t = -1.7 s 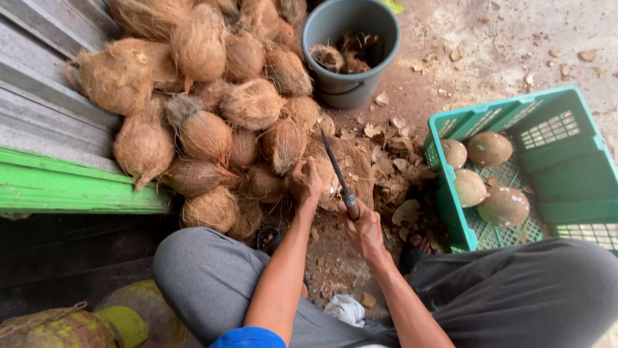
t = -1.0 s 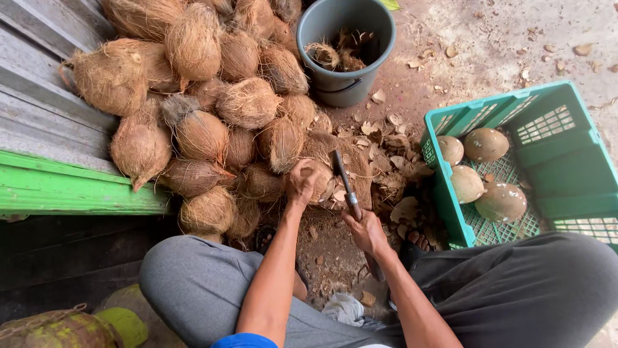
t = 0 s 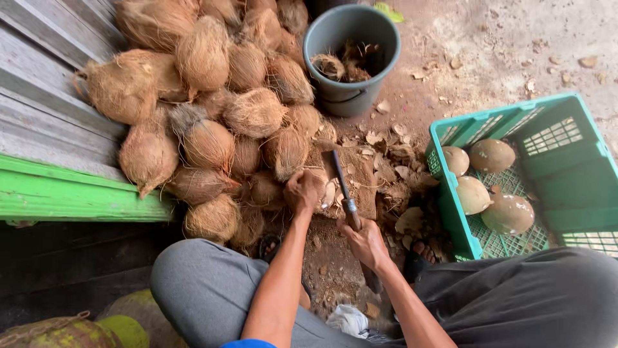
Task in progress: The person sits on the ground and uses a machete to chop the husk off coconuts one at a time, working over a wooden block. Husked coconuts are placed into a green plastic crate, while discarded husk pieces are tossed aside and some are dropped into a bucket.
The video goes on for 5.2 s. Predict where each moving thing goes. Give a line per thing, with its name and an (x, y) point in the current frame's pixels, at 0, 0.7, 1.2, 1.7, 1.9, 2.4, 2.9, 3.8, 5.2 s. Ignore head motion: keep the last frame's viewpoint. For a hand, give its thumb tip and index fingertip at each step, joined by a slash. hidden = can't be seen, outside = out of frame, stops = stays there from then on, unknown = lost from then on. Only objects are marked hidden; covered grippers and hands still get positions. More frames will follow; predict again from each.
machete with wooden handle: (349, 205) (353, 205) (356, 208) (350, 208) (375, 193) (357, 204) (364, 199) (355, 207) (373, 199)
right hand: (341, 224)/(346, 238) (350, 224)/(349, 220) (347, 226)/(359, 239) (340, 223)/(349, 238) (354, 210)/(357, 227) (348, 219)/(346, 221) (352, 211)/(356, 217) (345, 218)/(353, 231) (352, 214)/(354, 228)

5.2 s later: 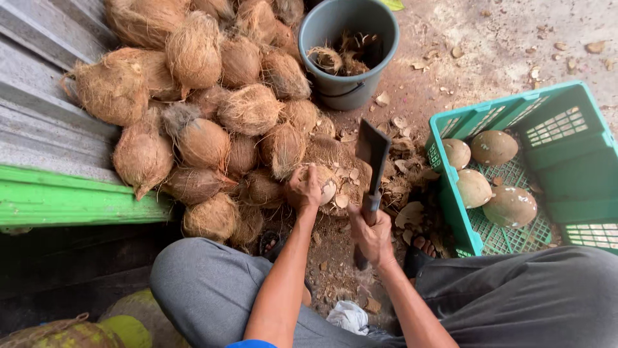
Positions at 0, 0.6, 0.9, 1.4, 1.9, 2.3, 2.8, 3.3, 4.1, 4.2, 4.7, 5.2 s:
machete with wooden handle: (372, 196) (346, 202) (346, 203) (351, 200) (360, 198) (349, 205) (354, 199) (365, 199) (344, 201) (342, 203) (351, 207) (371, 194)
right hand: (351, 212)/(353, 226) (336, 221)/(345, 233) (343, 220)/(344, 231) (346, 218)/(344, 221) (345, 211)/(349, 227) (342, 213)/(348, 227) (343, 214)/(346, 220) (349, 211)/(352, 224) (341, 216)/(346, 229) (341, 219)/(343, 224) (340, 223)/(354, 233) (358, 214)/(357, 219)

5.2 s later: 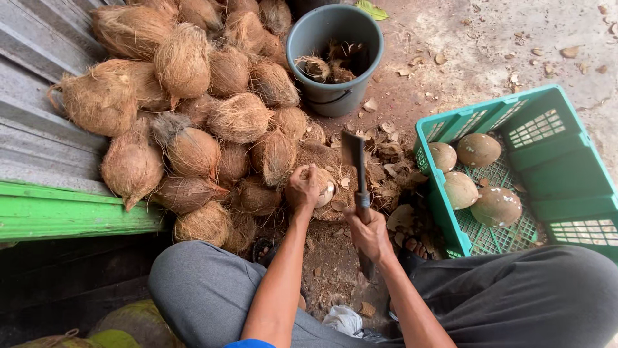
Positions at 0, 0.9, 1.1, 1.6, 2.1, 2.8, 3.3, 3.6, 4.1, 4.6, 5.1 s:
machete with wooden handle: (362, 197) (347, 206) (351, 203) (356, 199) (348, 206) (347, 205) (341, 211) (346, 207) (350, 205) (347, 206) (352, 208)
partly shelled coconut: (315, 187) (315, 187) (315, 187) (312, 186) (314, 186) (314, 186) (303, 191) (308, 192) (312, 188) (314, 189) (318, 189)
left hand: (310, 168)/(311, 177) (312, 168)/(310, 179) (318, 166)/(313, 170) (313, 170)/(306, 172) (311, 167)/(312, 175) (314, 165)/(313, 170) (294, 174)/(293, 181) (305, 173)/(299, 175) (309, 166)/(307, 177) (310, 169)/(306, 177) (320, 170)/(315, 173)
right hand: (350, 217)/(348, 222) (346, 226)/(341, 225) (344, 217)/(354, 230) (345, 215)/(349, 220) (343, 221)/(340, 225) (347, 224)/(344, 230) (335, 227)/(347, 240) (339, 224)/(342, 233) (343, 220)/(341, 225) (344, 222)/(346, 230) (343, 221)/(349, 231)

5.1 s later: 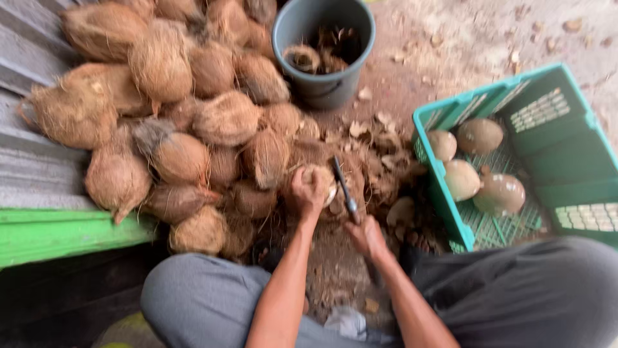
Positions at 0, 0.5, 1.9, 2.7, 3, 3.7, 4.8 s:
machete with wooden handle: (351, 205) (338, 206) (340, 206) (336, 208) (350, 201) (336, 210) (339, 211)
partly shelled coconut: (315, 188) (301, 194) (303, 192) (300, 194) stops
left hand: (316, 168)/(311, 171) (298, 177)/(290, 178) (296, 176)/(292, 184) (296, 175)/(293, 183) (294, 178)/(293, 181) (295, 180)/(293, 181) (298, 180)/(285, 184)
right hand: (341, 219)/(348, 229) (332, 223)/(339, 232) (336, 216)/(343, 230) (332, 221)/(342, 233) (337, 221)/(341, 229) (331, 228)/(336, 236) (334, 230)/(349, 237)

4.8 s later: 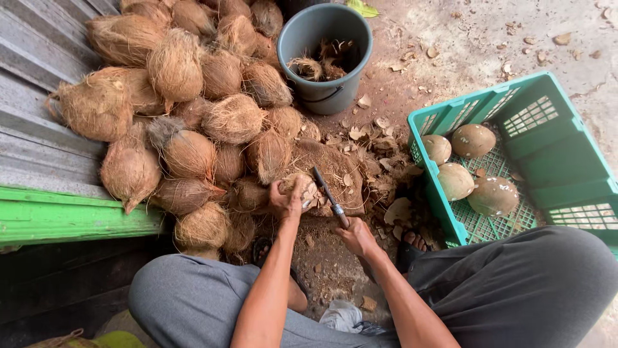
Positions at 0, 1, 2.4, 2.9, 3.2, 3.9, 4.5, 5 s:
machete with wooden handle: (337, 209) (334, 203) (361, 193) (360, 180) (367, 172) (358, 186) (341, 218) (388, 182)
right hand: (332, 227)/(347, 234) (329, 222)/(329, 224) (362, 211)/(370, 203) (365, 196)/(370, 183) (363, 193)/(369, 180) (357, 197)/(351, 205) (344, 221)/(346, 237) (378, 192)/(384, 202)

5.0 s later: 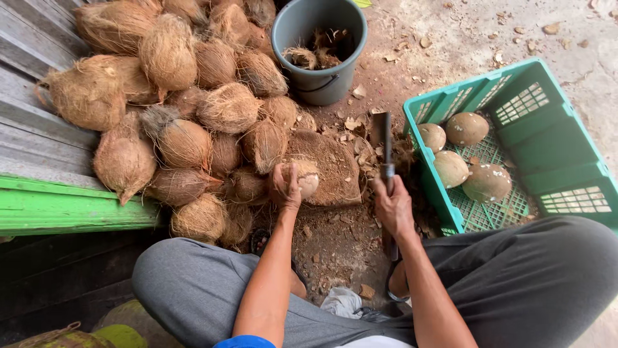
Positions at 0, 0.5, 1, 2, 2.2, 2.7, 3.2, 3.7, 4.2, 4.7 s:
machete with wooden handle: (387, 170) (355, 180) (369, 178) (342, 186) (344, 188) (341, 189) (345, 194) (346, 188) (341, 193) (348, 184)
left hand: (297, 161)/(284, 161) (305, 148)/(302, 161) (298, 151)/(301, 166) (299, 153)/(299, 165) (301, 151)/(301, 162) (301, 149)/(302, 159) (307, 157)/(305, 154) (296, 156)/(298, 164) (302, 152)/(301, 167) (302, 155)/(302, 161)
right hand: (377, 180)/(383, 190) (348, 196)/(353, 202) (351, 189)/(349, 194) (334, 200)/(337, 208) (335, 194)/(341, 205) (339, 197)/(337, 199) (335, 210)/(339, 220) (338, 202)/(339, 209) (334, 206)/(341, 215) (338, 199)/(341, 206)

